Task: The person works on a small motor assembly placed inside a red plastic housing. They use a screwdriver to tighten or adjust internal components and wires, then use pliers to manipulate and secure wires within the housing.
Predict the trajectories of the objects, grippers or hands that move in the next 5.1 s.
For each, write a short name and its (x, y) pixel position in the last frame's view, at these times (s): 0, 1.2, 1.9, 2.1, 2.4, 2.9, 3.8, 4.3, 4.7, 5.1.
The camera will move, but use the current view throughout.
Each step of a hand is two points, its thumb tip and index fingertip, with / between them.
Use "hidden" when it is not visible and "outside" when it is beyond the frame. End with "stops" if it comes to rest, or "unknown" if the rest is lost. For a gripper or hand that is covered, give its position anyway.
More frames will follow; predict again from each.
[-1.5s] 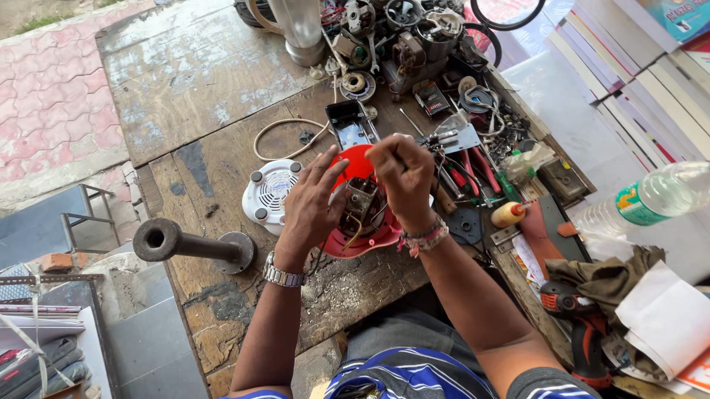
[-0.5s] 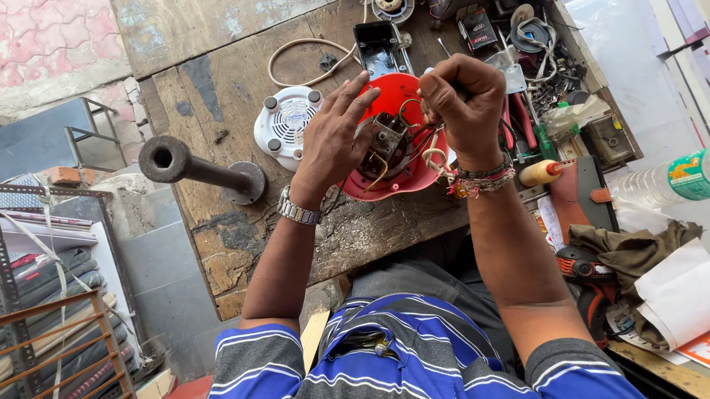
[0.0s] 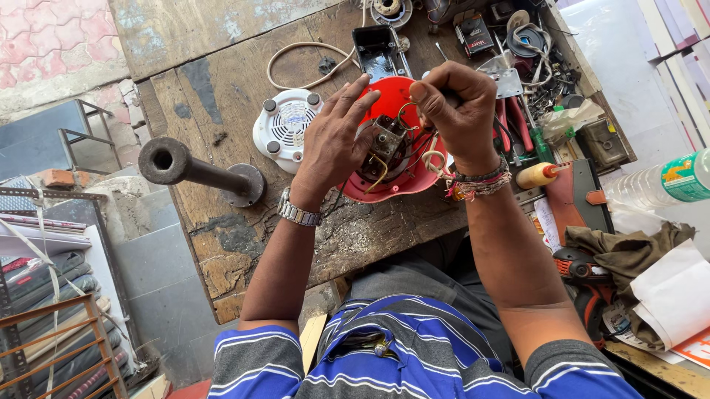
right hand: (419, 88)/(421, 97) (427, 91)/(432, 117) (399, 89)/(402, 109) (410, 104)/(416, 116) (428, 78)/(418, 80) (403, 101)/(395, 109) (417, 91)/(412, 96) (418, 79)/(416, 81) (416, 114)/(424, 124) (413, 73)/(410, 86)

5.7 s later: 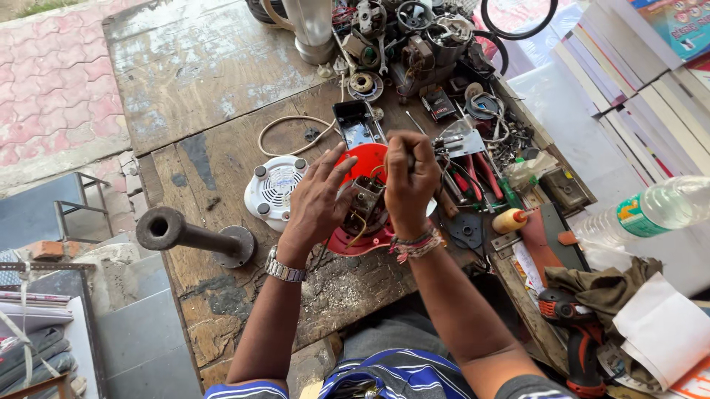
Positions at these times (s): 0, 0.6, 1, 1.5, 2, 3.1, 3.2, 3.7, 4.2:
right hand: (394, 146)/(390, 147) (402, 144)/(396, 140) (374, 174)/(379, 186) (367, 187)/(376, 189) (389, 157)/(395, 159) (390, 172)/(403, 181) (400, 185)/(414, 186) (369, 171)/(378, 182) (393, 150)/(386, 156)

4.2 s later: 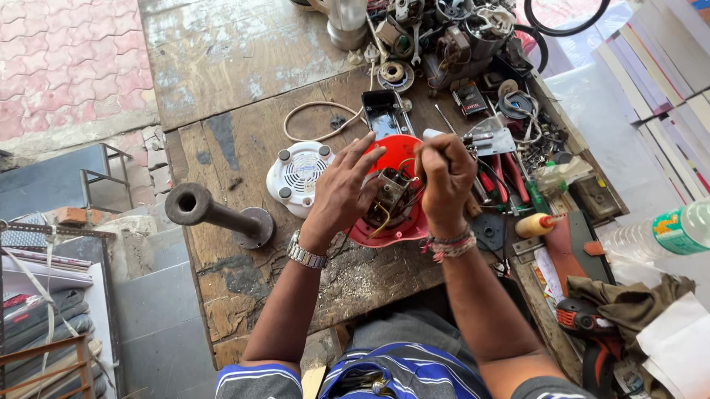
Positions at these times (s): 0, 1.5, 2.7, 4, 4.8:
right hand: (427, 143)/(418, 148) (419, 141)/(415, 149) (417, 146)/(408, 149) (429, 175)/(433, 150) (437, 177)/(431, 163)

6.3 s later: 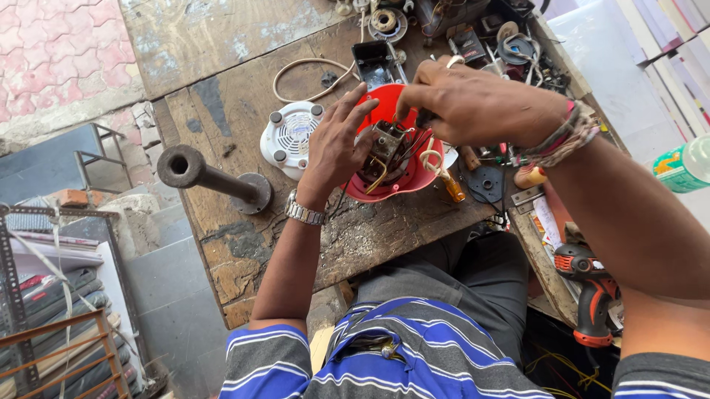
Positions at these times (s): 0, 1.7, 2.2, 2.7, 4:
black-handled screwdriver: (424, 120) (490, 166) stops
right hand: (419, 126)/(396, 104) (418, 256)/(407, 242) (423, 261)/(412, 249) (420, 265)/(409, 255) (431, 245)/(424, 236)

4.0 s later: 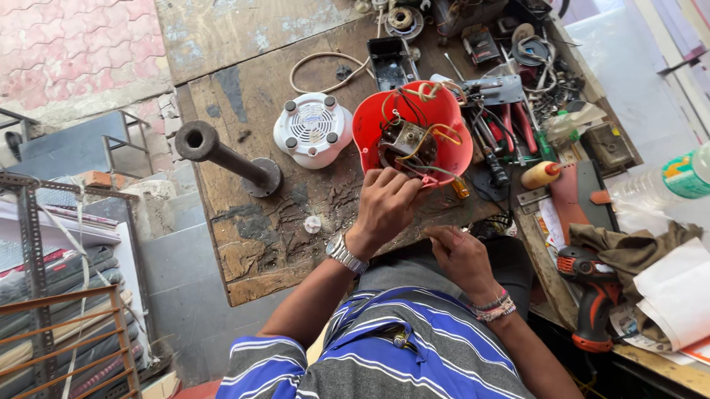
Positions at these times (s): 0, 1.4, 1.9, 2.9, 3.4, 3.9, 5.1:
orange-handled screwdriver: (458, 187) (458, 187) (458, 187) (537, 131) (599, 160) (503, 158) (458, 165)
left hand: (428, 191)/(417, 191) (421, 185)/(413, 180) (438, 194)/(432, 188) (361, 120)/(364, 122) (362, 124)/(364, 108) stops
right hand: (433, 240)/(426, 230) (395, 169)/(409, 145) (485, 166)/(488, 150) (542, 123)/(556, 113) (585, 164)/(622, 149) (494, 163)/(538, 131) (438, 181)/(474, 157)

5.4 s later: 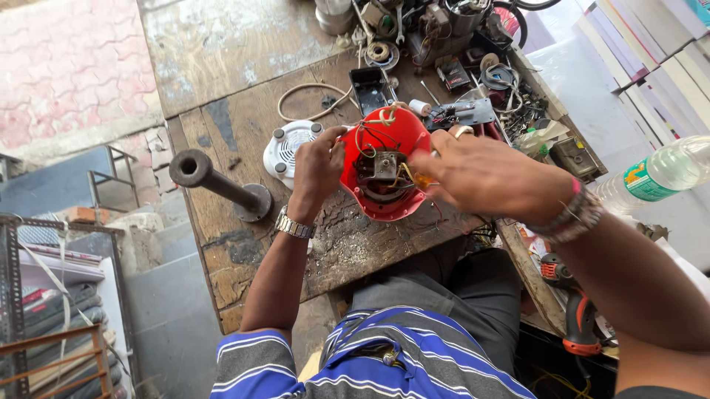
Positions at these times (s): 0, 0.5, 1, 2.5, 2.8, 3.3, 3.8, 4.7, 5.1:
orange-handled screwdriver: (423, 177) (404, 169) hidden (399, 162) (376, 171) (367, 176) (362, 177) hidden hidden
left hand: (343, 142)/(344, 128) (343, 136)/(345, 122) (341, 135)/(344, 125) (343, 141)/(345, 140) (355, 139)/(355, 137) (356, 141)/(356, 137) (354, 140)/(354, 139) (352, 137)/(355, 129) (350, 134)/(354, 133)
right hand: (420, 187)/(423, 170) (407, 181)/(428, 153) (401, 173)/(412, 159) (397, 173)/(396, 138) (377, 183)/(368, 147) (371, 182)/(358, 154) (358, 183)/(354, 154) (352, 169)/(375, 155) (357, 171)/(374, 160)

